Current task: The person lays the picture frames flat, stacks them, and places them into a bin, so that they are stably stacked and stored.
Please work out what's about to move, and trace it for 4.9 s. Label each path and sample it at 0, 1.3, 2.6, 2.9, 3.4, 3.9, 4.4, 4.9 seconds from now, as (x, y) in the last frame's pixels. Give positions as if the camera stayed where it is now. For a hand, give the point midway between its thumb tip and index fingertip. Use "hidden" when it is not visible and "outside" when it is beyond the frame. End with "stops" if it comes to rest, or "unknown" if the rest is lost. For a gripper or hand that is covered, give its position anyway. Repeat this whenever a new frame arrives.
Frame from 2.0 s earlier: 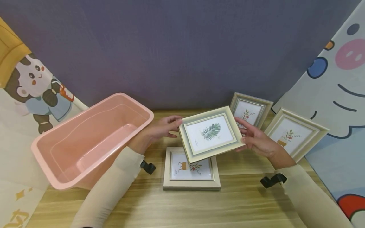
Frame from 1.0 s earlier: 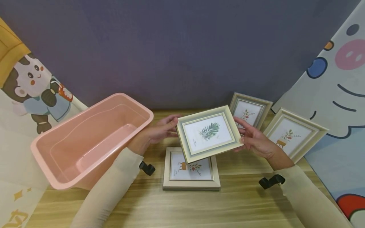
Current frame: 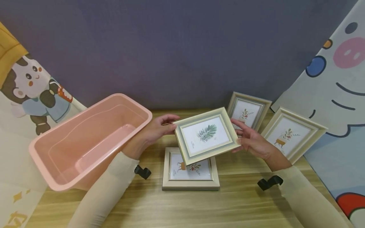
cream picture frame with green leaf print: (206, 134) (199, 144) (191, 161) (190, 162) (191, 164) stops
left hand: (179, 123) (174, 130) (170, 144) (170, 144) (172, 146) (174, 143) (184, 131) (198, 123)
right hand: (235, 130) (227, 141) (218, 163) (218, 165) (219, 167) (220, 161) (230, 147) (241, 130)

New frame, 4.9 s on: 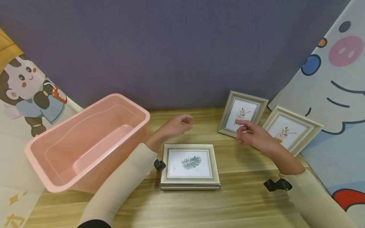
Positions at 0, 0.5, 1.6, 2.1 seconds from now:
left hand: (196, 122) (207, 118) (223, 114) (225, 114)
right hand: (239, 128) (251, 107) (258, 95) (258, 95)

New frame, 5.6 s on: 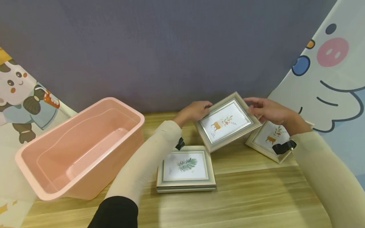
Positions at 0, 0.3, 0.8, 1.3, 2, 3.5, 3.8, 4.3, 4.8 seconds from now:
gray-beige picture frame with deer print: (226, 122) (223, 126) (217, 133) (212, 131) (206, 131) (202, 137) (202, 138) (201, 139) (199, 142)
left hand: (214, 106) (211, 110) (206, 116) (192, 115) (176, 126) (172, 129) (173, 127) (172, 128) (171, 131)
right hand: (248, 105) (245, 112) (243, 121) (238, 123) (234, 127) (232, 132) (232, 133) (231, 133) (228, 137)

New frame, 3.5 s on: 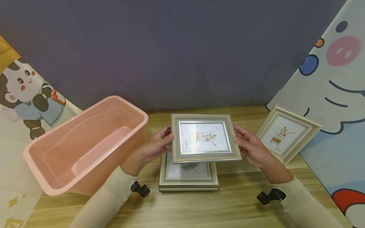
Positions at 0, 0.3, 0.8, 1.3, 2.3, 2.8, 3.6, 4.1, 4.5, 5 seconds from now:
gray-beige picture frame with deer print: (204, 137) (204, 138) (203, 139) (202, 142) (193, 153) (190, 158) (189, 161) stops
left hand: (175, 129) (175, 127) (175, 128) (174, 131) (168, 140) (165, 147) (164, 149) (163, 150) (164, 150) (171, 138)
right hand: (235, 133) (235, 133) (234, 134) (231, 137) (221, 146) (218, 151) (217, 154) (217, 155) (217, 154) (220, 151)

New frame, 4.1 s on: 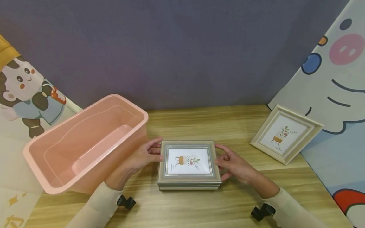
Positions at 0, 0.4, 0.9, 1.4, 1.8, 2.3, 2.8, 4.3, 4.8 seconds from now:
left hand: (163, 149) (164, 149) (171, 137) (193, 129) (209, 125) (232, 122) (248, 125) (268, 130) (265, 129)
right hand: (217, 154) (217, 153) (221, 151) (234, 137) (251, 129) (274, 124) (306, 123) (320, 132) (319, 133)

